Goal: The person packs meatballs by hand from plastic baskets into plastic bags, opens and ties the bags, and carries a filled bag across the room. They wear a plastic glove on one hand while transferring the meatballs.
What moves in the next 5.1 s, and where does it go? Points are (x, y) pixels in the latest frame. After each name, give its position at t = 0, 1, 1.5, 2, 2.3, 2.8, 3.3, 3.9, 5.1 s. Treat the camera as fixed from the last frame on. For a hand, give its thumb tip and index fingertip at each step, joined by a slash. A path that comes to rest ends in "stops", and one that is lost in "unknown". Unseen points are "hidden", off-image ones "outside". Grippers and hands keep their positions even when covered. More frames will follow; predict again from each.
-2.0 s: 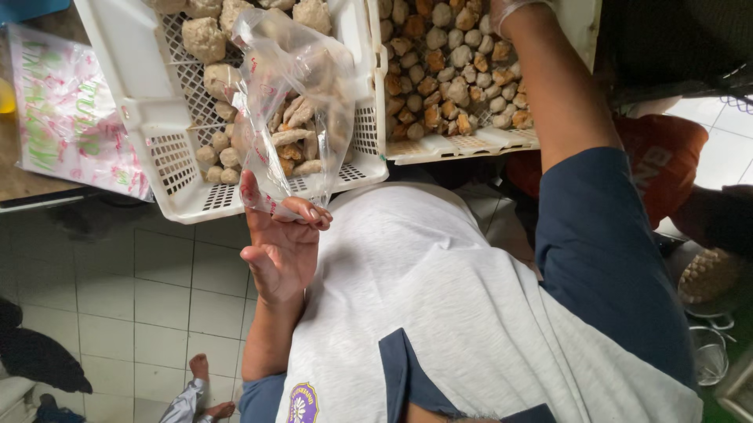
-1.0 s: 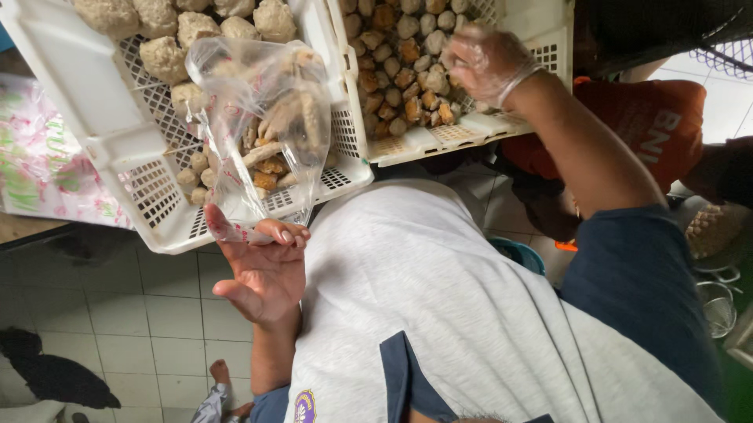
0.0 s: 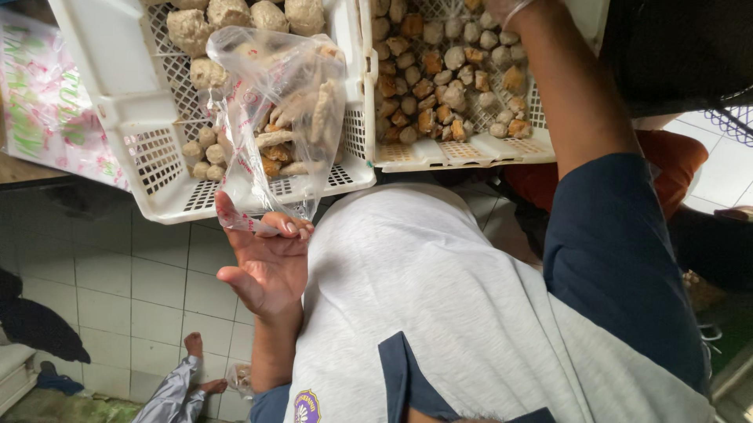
clear plastic bag of meatballs: (282, 118) (288, 122) (274, 121) (273, 95) (285, 92) (273, 79) (260, 97) (179, 208) (197, 294)
left hand: (211, 280)/(222, 196) (207, 280)/(219, 193) (197, 275)/(203, 195) (241, 149)/(212, 112) (250, 53)/(198, 42) (314, 86)/(319, 86) (104, 162)/(170, 108) outside (98, 381)/(112, 359)
right hand: (458, 30)/(464, 18) (441, 109)/(421, 90) (513, 61)/(515, 56) (477, 130)/(480, 96) (494, 130)/(501, 110) (489, 132)/(493, 113) (489, 129)/(496, 110) (506, 105)/(514, 95) (220, 237)/(193, 245)

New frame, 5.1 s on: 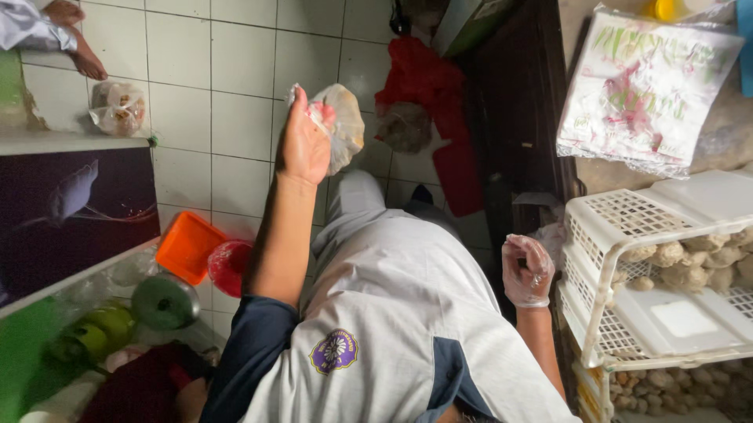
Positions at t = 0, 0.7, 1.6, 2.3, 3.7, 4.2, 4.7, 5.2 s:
clear plastic bag of meatballs: (335, 127) (341, 2) outside stops
pack of pink and green printed bags: (645, 92) (645, 92) (645, 92) (635, 120) (599, 139) (607, 137) (616, 135) (674, 113)
left hand: (295, 93)/(314, 96) outside (464, 125)/(467, 120) (640, 170)/(659, 160) (623, 149)/(609, 152) unknown
right hand: (509, 242)/(519, 235) (424, 172)/(431, 170) (447, 219)/(453, 223) (446, 344)/(445, 346) outside (644, 417)/(651, 418) (651, 421)/outside (652, 420)/outside

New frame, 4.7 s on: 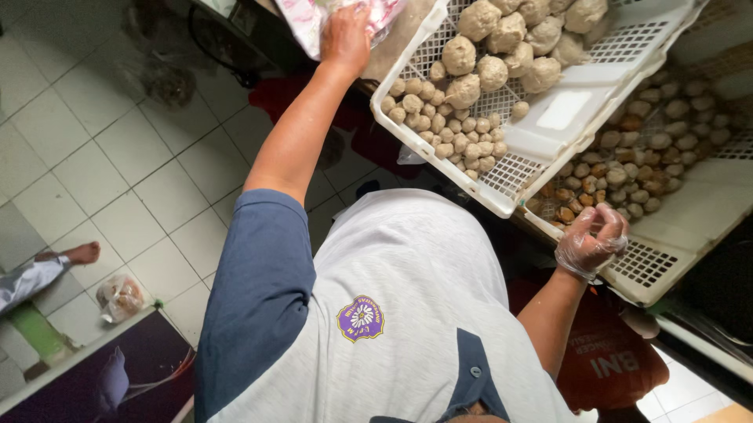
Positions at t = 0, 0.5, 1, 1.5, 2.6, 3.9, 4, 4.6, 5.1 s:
thin plastic bag with pink print: hidden hidden hidden hidden (415, 192) (441, 122) (466, 127) (466, 127) (446, 137)
pack of pink and green printed bags: (335, 18) outside outside outside outside stops
left hand: (371, 20)/(373, 3) outside outside outside (369, 120)/(350, 44) (394, 135)/(400, 135) (415, 143)/(416, 146) (493, 174)/(474, 181) (464, 180)/(473, 162)
right hand: (593, 206)/(601, 202) (592, 205)/(599, 204) (590, 203)/(599, 200) (589, 205)/(597, 202) (502, 215)/(517, 191) (500, 107)/(539, 77) (501, 114)/(556, 80) (497, 188)/(503, 166) (477, 174)/(487, 162)

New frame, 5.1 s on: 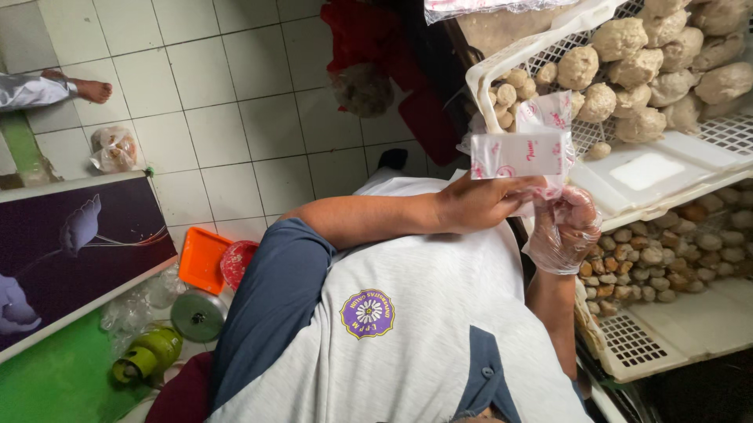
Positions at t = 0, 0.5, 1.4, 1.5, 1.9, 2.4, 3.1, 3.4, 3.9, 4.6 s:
thin plastic bag with pink print: (529, 147) (535, 154) (567, 166) (566, 162) (560, 167) (555, 159) (563, 154) (562, 151) (567, 160) (574, 168)
left hand: (527, 198)/(546, 185) (539, 199)/(547, 184) (555, 215)/(551, 209) (553, 218)/(555, 209) (557, 214)/(543, 215) (560, 209)/(530, 211) (566, 209)/(567, 209) (575, 206)/(569, 208) (558, 208)/(552, 206) (550, 213)/(536, 210)
right hand: (537, 197)/(556, 191) (545, 200)/(560, 199) (562, 223)/(577, 221) (560, 222)/(575, 220) (558, 225)/(570, 221) (552, 226)/(585, 220) (548, 219)/(580, 208) (539, 211)/(567, 201) (559, 214)/(577, 215) (531, 224)/(562, 218)

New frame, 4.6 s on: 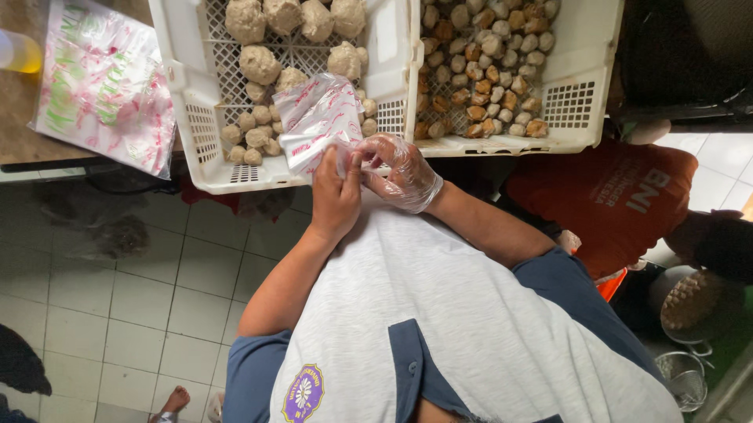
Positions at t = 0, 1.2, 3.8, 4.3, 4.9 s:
thin plastic bag with pink print: (320, 120) (397, 99) (260, 88) (268, 81) (276, 79)
left hand: (358, 152)/(354, 160) (362, 152)/(340, 129) (304, 140)/(302, 129) (306, 146)/(304, 130) (298, 142)/(301, 123)
right hand: (358, 176)/(359, 152) (503, 76)/(500, 54) unknown

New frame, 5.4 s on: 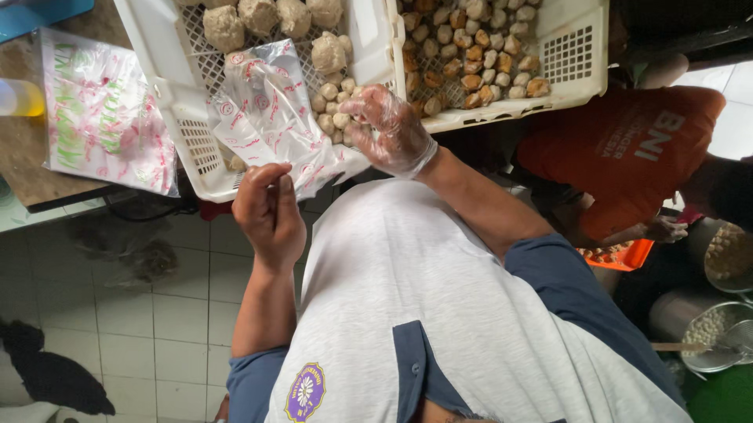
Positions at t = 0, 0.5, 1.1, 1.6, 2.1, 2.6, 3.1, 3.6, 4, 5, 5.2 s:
thin plastic bag with pink print: (273, 118) (312, 140) (307, 105) (294, 94) (332, 71) (329, 82) (318, 80) (314, 107) (307, 91) (322, 87) (323, 84)
left hand: (289, 172)/(291, 165) (329, 161)/(303, 104) (331, 114)/(329, 122) (344, 124)/(326, 108) (271, 172)/(235, 174) (293, 124)/(286, 114) (320, 120)/(310, 115) (264, 132)/(257, 117) (308, 109)/(272, 86) (297, 114)/(294, 115) (302, 112)/(297, 107)
right hand: (342, 139)/(337, 107) (355, 149)/(335, 118) (338, 140)/(320, 103) (327, 119)/(331, 100) outside/(384, 8) (339, 63)/(347, 28) (325, 67)/(322, 23) (327, 123)/(305, 79) (327, 122)/(302, 74) (404, 94)/(407, 83) (408, 85)/(410, 77)

